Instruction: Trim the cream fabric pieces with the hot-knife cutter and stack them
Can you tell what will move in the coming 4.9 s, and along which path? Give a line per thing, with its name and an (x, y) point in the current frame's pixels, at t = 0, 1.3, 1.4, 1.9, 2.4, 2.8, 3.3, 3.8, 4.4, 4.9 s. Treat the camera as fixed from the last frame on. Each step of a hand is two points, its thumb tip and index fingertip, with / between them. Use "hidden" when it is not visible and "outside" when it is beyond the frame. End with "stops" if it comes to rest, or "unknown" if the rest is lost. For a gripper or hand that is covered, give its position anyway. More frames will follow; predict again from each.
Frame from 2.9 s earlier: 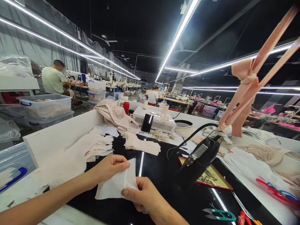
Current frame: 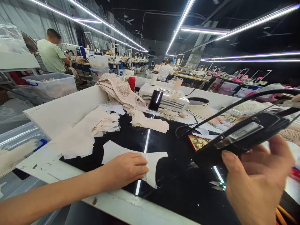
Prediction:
left hand: (144, 175)/(148, 172) (155, 184)/(156, 189) (156, 184)/(156, 190) (157, 181)/(154, 182) (156, 182)/(157, 185) (153, 183)/(155, 188) (157, 183)/(155, 186) (154, 183)/(153, 184) (155, 184)/(153, 186) (153, 186)/(153, 186)
right hand: (219, 149)/(260, 130) (189, 165)/(198, 145) stops

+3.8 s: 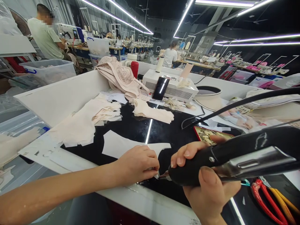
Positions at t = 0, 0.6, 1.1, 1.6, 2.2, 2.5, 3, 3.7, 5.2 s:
cream fabric piece: (135, 147) (136, 148) (135, 148) (135, 148) (135, 148) (135, 148) (135, 148) (133, 163) (126, 157)
black hot-knife cutter: (238, 157) (236, 156) (236, 156) (239, 157) (235, 155) (235, 155) (233, 155) (264, 146) (253, 145)
left hand: (156, 172)/(155, 173) (157, 174)/(155, 175) (155, 175)/(155, 175) (155, 175)/(156, 175) (155, 174)/(155, 175) (155, 174)/(155, 175) (155, 176)/(158, 173) (158, 181)/(162, 181) (161, 176)/(169, 170)
right hand: (200, 160)/(212, 140) (201, 161)/(213, 140) (201, 161)/(212, 139) (204, 160)/(215, 140) (200, 159)/(213, 139) (197, 155)/(211, 138) (195, 155)/(208, 139) (226, 140)/(241, 129) (219, 143)/(229, 131)

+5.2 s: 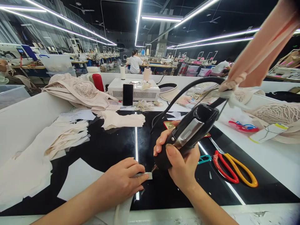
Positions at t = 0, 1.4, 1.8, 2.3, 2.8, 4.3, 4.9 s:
cream fabric piece: (101, 184) (102, 185) (103, 186) (104, 187) (107, 189) stops
black hot-knife cutter: (187, 136) (194, 140) (191, 141) (191, 140) (189, 138) (185, 142) (189, 143)
left hand: (143, 188)/(149, 178) (142, 185)/(150, 177) (142, 182)/(149, 177) (137, 176)/(140, 182) (137, 177)/(138, 182) stops
right hand: (165, 142)/(173, 127) (170, 150)/(178, 130) (166, 149)/(175, 131) (167, 149)/(176, 131) (167, 144)/(174, 131) (161, 151)/(171, 131) (164, 150)/(172, 131)

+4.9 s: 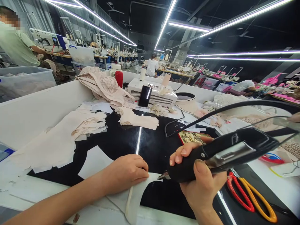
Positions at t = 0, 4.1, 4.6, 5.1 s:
cream fabric piece: (118, 180) hidden hidden (121, 164)
black hot-knife cutter: (223, 154) hidden hidden (215, 168)

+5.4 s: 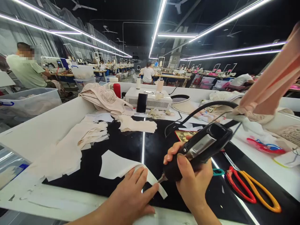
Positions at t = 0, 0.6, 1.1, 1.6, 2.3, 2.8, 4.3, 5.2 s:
cream fabric piece: (129, 169) (129, 168) (129, 167) (130, 167) (128, 166) (128, 166) (132, 169) (134, 172)
black hot-knife cutter: (197, 150) (192, 147) (187, 143) (181, 140) (181, 148) (182, 148) (183, 141) (194, 151)
left hand: (154, 214)/(158, 183) (154, 214)/(158, 183) (154, 215)/(157, 184) (154, 217)/(157, 185) (146, 186)/(154, 183) (147, 186)/(153, 183) (152, 218)/(153, 186) (125, 176)/(138, 179)
right hand: (175, 150)/(185, 141) (171, 147)/(181, 139) (168, 145)/(178, 135) (163, 140)/(172, 132) (165, 146)/(174, 138) (164, 146)/(174, 138) (164, 140)/(175, 131) (178, 148)/(183, 142)

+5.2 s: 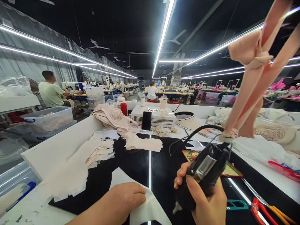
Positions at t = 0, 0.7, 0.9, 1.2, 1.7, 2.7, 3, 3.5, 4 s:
cream fabric piece: (140, 199) (141, 198) (139, 198) (141, 204) (145, 206) (145, 211) (142, 216) outside (140, 221)
black hot-knife cutter: (202, 175) (204, 179) (204, 179) (204, 179) (204, 178) (201, 176) (201, 174) (206, 172) (208, 176)
left hand: (131, 203)/(144, 207) (136, 201)/(142, 202) (136, 208)/(142, 204) (136, 214)/(141, 208) (142, 200)/(143, 206) (148, 202)/(151, 202) (147, 202)/(152, 202) (147, 204)/(153, 207) outside/(168, 224)
right hand: (184, 170)/(190, 164) (187, 172)/(193, 164) (187, 172)/(193, 164) (187, 172)/(193, 165) (187, 173)/(192, 164) (183, 173)/(190, 168) (182, 171)/(188, 163) (184, 173)/(192, 163) (184, 179)/(193, 165)

